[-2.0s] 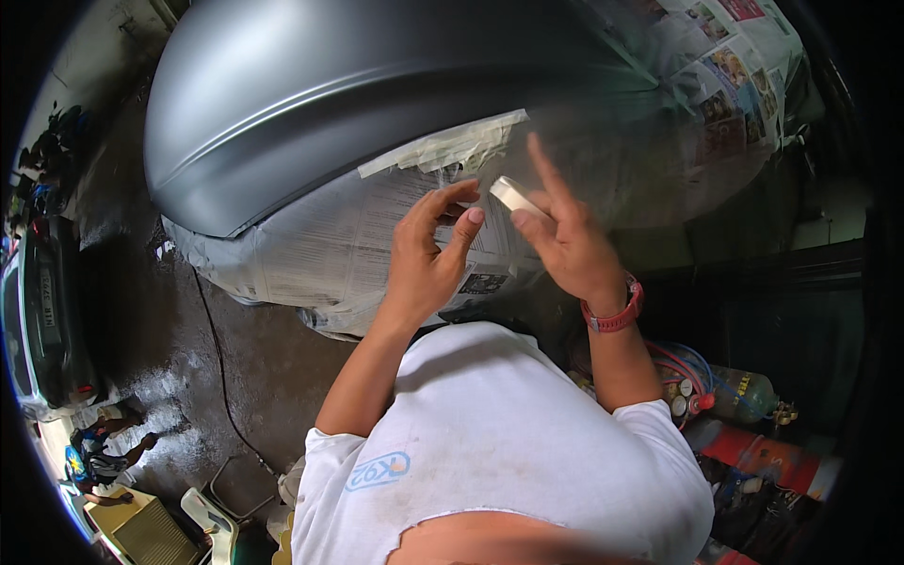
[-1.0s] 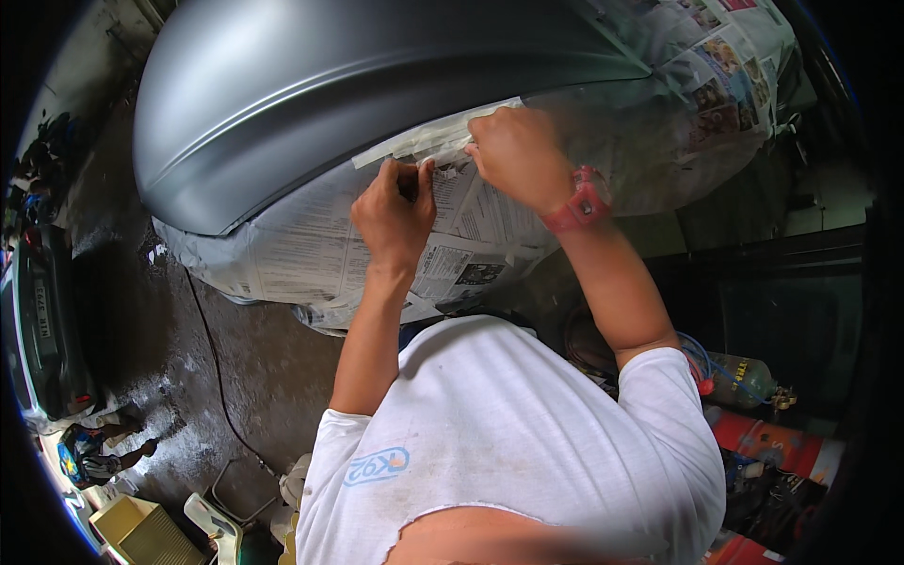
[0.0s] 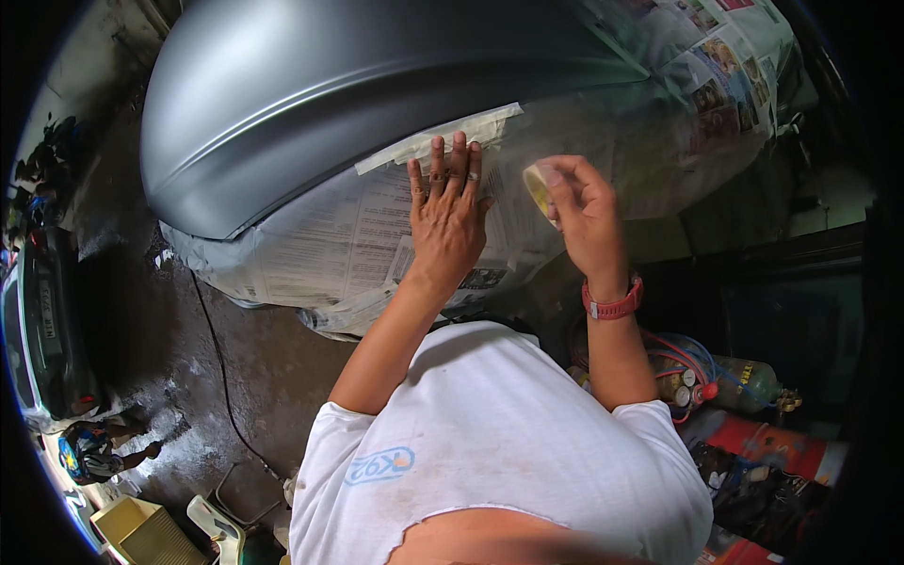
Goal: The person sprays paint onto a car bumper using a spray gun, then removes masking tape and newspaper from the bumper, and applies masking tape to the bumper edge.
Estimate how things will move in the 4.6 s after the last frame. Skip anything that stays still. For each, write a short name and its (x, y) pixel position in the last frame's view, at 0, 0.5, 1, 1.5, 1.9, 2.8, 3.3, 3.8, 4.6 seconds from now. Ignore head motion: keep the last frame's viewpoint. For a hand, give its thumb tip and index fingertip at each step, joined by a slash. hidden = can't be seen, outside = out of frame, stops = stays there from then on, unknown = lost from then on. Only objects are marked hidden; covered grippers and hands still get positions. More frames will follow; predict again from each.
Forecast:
roll of cream masking tape: (542, 191) (480, 226) (491, 156) (522, 164) (550, 173) (509, 241) (449, 277) (469, 266) (460, 316)
left hand: (479, 197)/(476, 145) (445, 209)/(437, 215) (430, 178)/(409, 186) (481, 203)/(472, 156) (493, 210)/(481, 160) (384, 241)/(343, 207) (288, 326)/(256, 335) (370, 412)/(362, 419) (434, 421)/(432, 429)
right hand: (543, 173)/(537, 166) (487, 238)/(473, 197) (480, 163)/(497, 158) (489, 173)/(497, 171) (542, 170)/(540, 173) (513, 224)/(509, 226) (434, 284)/(438, 275) (443, 287)/(439, 249) (464, 340)/(430, 316)

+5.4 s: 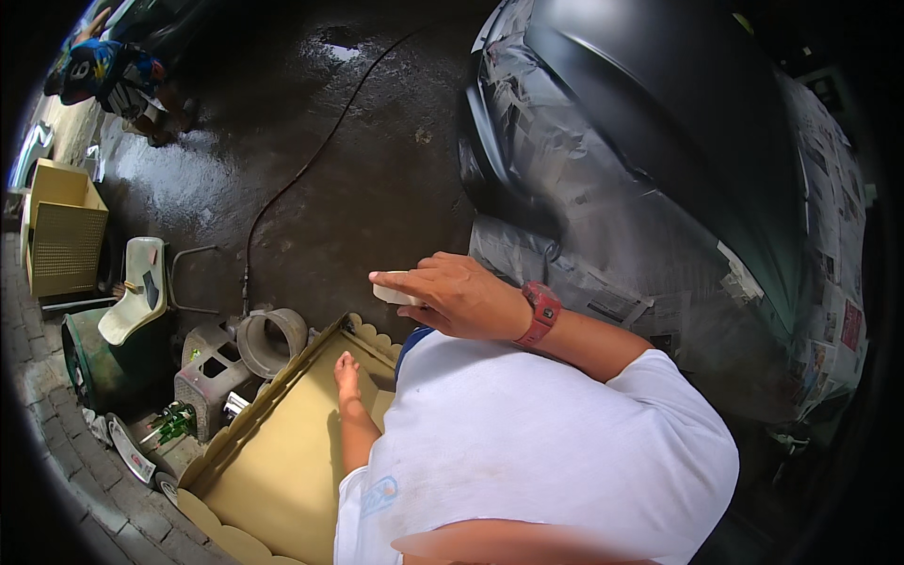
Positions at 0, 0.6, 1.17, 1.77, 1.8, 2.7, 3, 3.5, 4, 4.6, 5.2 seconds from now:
roll of cream masking tape: (397, 290) (324, 101) outside outside outside outside outside outside outside outside hidden
left hand: (348, 350)/(349, 351) (312, 306)/(312, 314) (285, 144)/(281, 158) outside outside outside outside outside outside outside (719, 67)/(711, 65)
right hand: (408, 314)/(378, 276) (328, 133)/(324, 126) outside outside outside outside outside outside outside/(610, 7) (675, 48)/(670, 49) (726, 111)/(724, 115)

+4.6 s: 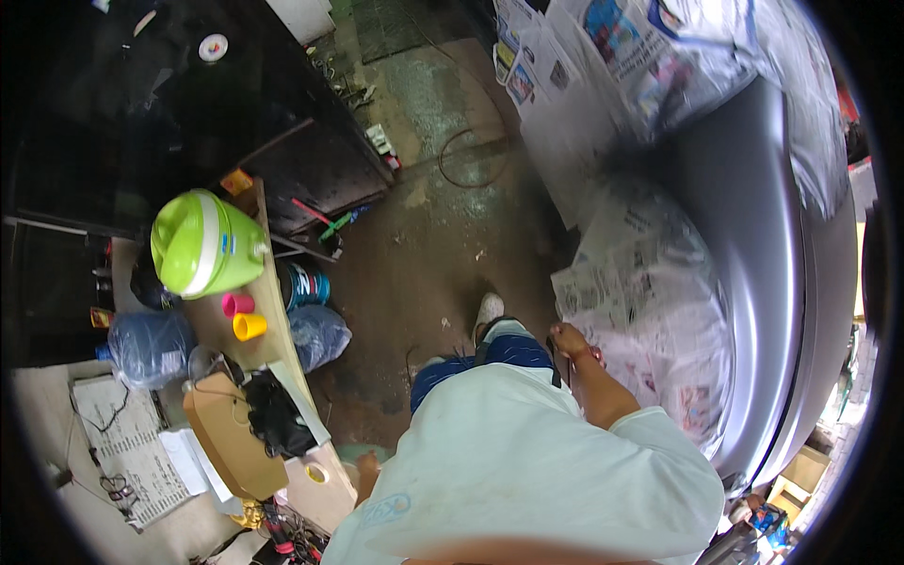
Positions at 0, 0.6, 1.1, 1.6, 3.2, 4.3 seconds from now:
left hand: (370, 440)/(355, 445) (368, 217)/(371, 233) (378, 60)/(382, 70) (358, 60)/(360, 71) outside outside
right hand: (549, 332)/(552, 335) (509, 157)/(519, 159) (505, 99)/(510, 105) outside outside outside

